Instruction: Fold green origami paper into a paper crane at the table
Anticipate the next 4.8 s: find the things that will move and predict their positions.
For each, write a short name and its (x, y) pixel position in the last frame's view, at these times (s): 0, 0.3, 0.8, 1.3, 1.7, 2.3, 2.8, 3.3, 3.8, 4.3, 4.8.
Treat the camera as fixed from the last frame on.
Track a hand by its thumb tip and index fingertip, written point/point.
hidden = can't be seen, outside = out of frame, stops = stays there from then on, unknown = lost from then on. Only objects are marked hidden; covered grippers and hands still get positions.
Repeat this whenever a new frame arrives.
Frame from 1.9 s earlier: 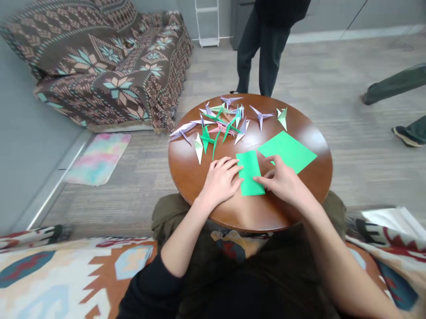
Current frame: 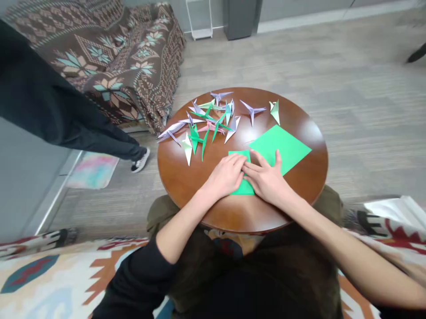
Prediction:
creased green origami paper: (242, 174) (243, 173) (243, 173) (243, 173) (242, 183) (242, 184) (238, 182) (238, 185) (241, 190) (247, 192) (249, 172)
left hand: (241, 173)/(247, 161) (244, 174)/(249, 163) (244, 172)/(250, 158) (246, 174)/(250, 157) (252, 192)/(250, 166) (252, 195)/(247, 170) (223, 179)/(228, 175) (228, 181)/(237, 188) (244, 190)/(232, 197) (235, 197)/(237, 184) (211, 173)/(232, 174)
right hand: (246, 174)/(237, 167) (247, 173)/(249, 172) (250, 155)/(250, 158) (254, 182)/(256, 187) (258, 185)/(266, 192) (252, 155)/(253, 159) (230, 200)/(230, 181) (236, 194)/(231, 181) (229, 206)/(237, 175) (253, 198)/(249, 186) (265, 180)/(257, 165)

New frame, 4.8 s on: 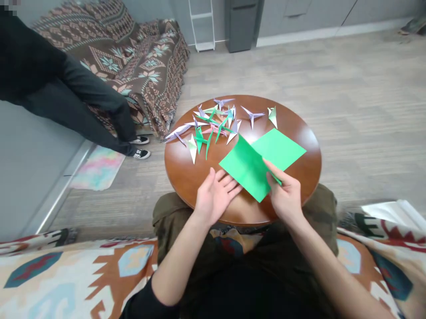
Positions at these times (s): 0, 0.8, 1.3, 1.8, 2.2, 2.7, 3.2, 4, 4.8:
creased green origami paper: (249, 167) (248, 198) (248, 202) (249, 203) (242, 179) (242, 173) stops
left hand: (216, 165)/(234, 168) (249, 183)/(249, 184) (245, 178)/(238, 189) (240, 178)/(236, 189) (234, 173)/(233, 164) (237, 183)/(238, 168) (236, 183)/(238, 168) (238, 187)/(237, 166) (236, 187)/(237, 168)
right hand: (263, 174)/(256, 161) (248, 188)/(247, 192) (247, 192)/(252, 197) (247, 193)/(253, 197) (244, 176)/(251, 167) (246, 177)/(252, 166) (244, 174)/(250, 164) (244, 173)/(249, 162) (240, 178)/(239, 164)

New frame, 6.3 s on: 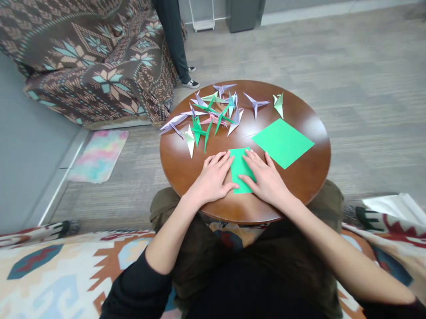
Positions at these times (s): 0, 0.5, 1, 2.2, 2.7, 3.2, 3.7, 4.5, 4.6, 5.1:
flat green square paper sheet: (283, 142) (283, 142) (283, 142) (279, 173) (278, 174) (289, 166) (292, 166) stops
left hand: (237, 186)/(236, 158) (236, 180)/(235, 161) (235, 181)/(242, 169) (237, 184)/(241, 167) (237, 183)/(240, 168) (237, 183)/(241, 167) (236, 182)/(241, 168) (246, 180)/(250, 164) stops
right hand: (240, 175)/(240, 157) (251, 163)/(241, 160) (253, 167)/(240, 159) (243, 171)/(250, 172) (244, 176)/(250, 160) (254, 163)/(259, 159) (253, 169)/(244, 164) (254, 164)/(250, 164) (254, 167)/(254, 168) (262, 171)/(268, 177)

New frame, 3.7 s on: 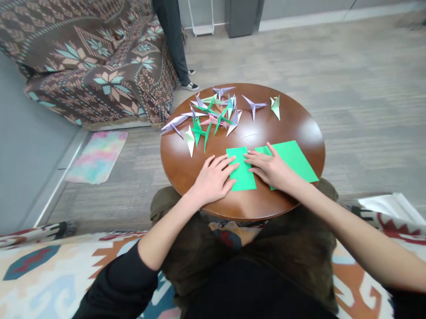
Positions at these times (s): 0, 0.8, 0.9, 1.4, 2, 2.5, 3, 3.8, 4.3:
creased green origami paper: (241, 168) (241, 168) (241, 168) (241, 168) (241, 168) (240, 169) (241, 168) (239, 179) (240, 175)
left hand: (235, 180)/(239, 166) (244, 178)/(248, 163) (244, 178)/(249, 164) (245, 179)/(249, 166) (245, 180)/(249, 170) (244, 180)/(243, 160) (245, 179)/(245, 161) (229, 178)/(229, 169) (227, 181)/(233, 175)
right hand: (251, 168)/(242, 163) (252, 163)/(248, 163) (252, 165)/(252, 167) (260, 169)/(265, 175) (250, 153)/(252, 157) (250, 148)/(253, 152) (256, 180)/(260, 187) (240, 187)/(248, 169) (236, 189)/(242, 173)

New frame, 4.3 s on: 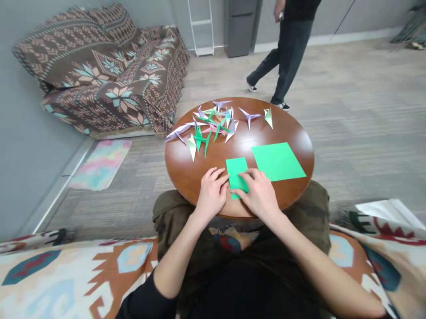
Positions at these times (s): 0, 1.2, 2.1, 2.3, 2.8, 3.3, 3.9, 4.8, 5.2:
creased green origami paper: (238, 177) (239, 189) (244, 187) (241, 195) (241, 179) (242, 181) (242, 187) (241, 189) (243, 192)
left hand: (226, 182)/(231, 177) (239, 191)/(233, 176) (230, 188)/(235, 180) (226, 189)/(235, 187) (228, 179)/(235, 158) (238, 177)/(240, 178) (239, 182)/(241, 186) (239, 181)/(235, 178) (234, 181)/(240, 181)
right hand: (234, 190)/(239, 176) (243, 194)/(239, 199) (261, 185)/(261, 185) (267, 184)/(257, 185) (248, 173)/(247, 178) (245, 178)/(242, 182) (244, 184)/(244, 190) (247, 184)/(247, 187) (251, 185)/(251, 189)

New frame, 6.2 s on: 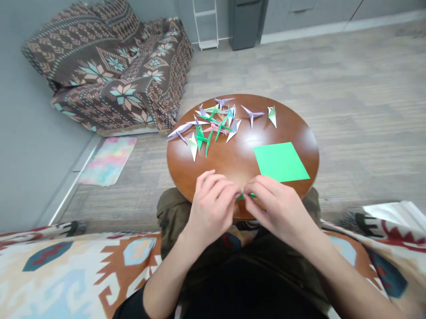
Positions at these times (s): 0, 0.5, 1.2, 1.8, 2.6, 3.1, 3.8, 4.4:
creased green origami paper: (242, 197) (239, 203) (242, 197) (246, 206) (248, 205) (246, 211) (250, 208) (253, 214)
left hand: (234, 193)/(240, 195) (233, 193)/(240, 197) (231, 192)/(236, 195) (242, 196)/(237, 190) (235, 192)/(232, 194) (238, 199)/(239, 202) (244, 210)/(241, 203) (245, 209)/(249, 195)
right hand: (247, 194)/(245, 201) (245, 196)/(243, 202) (245, 196)/(245, 201) (244, 192)/(245, 187) (255, 190)/(258, 198) (251, 194)/(253, 200) (244, 204)/(249, 207) (250, 201)/(252, 206)

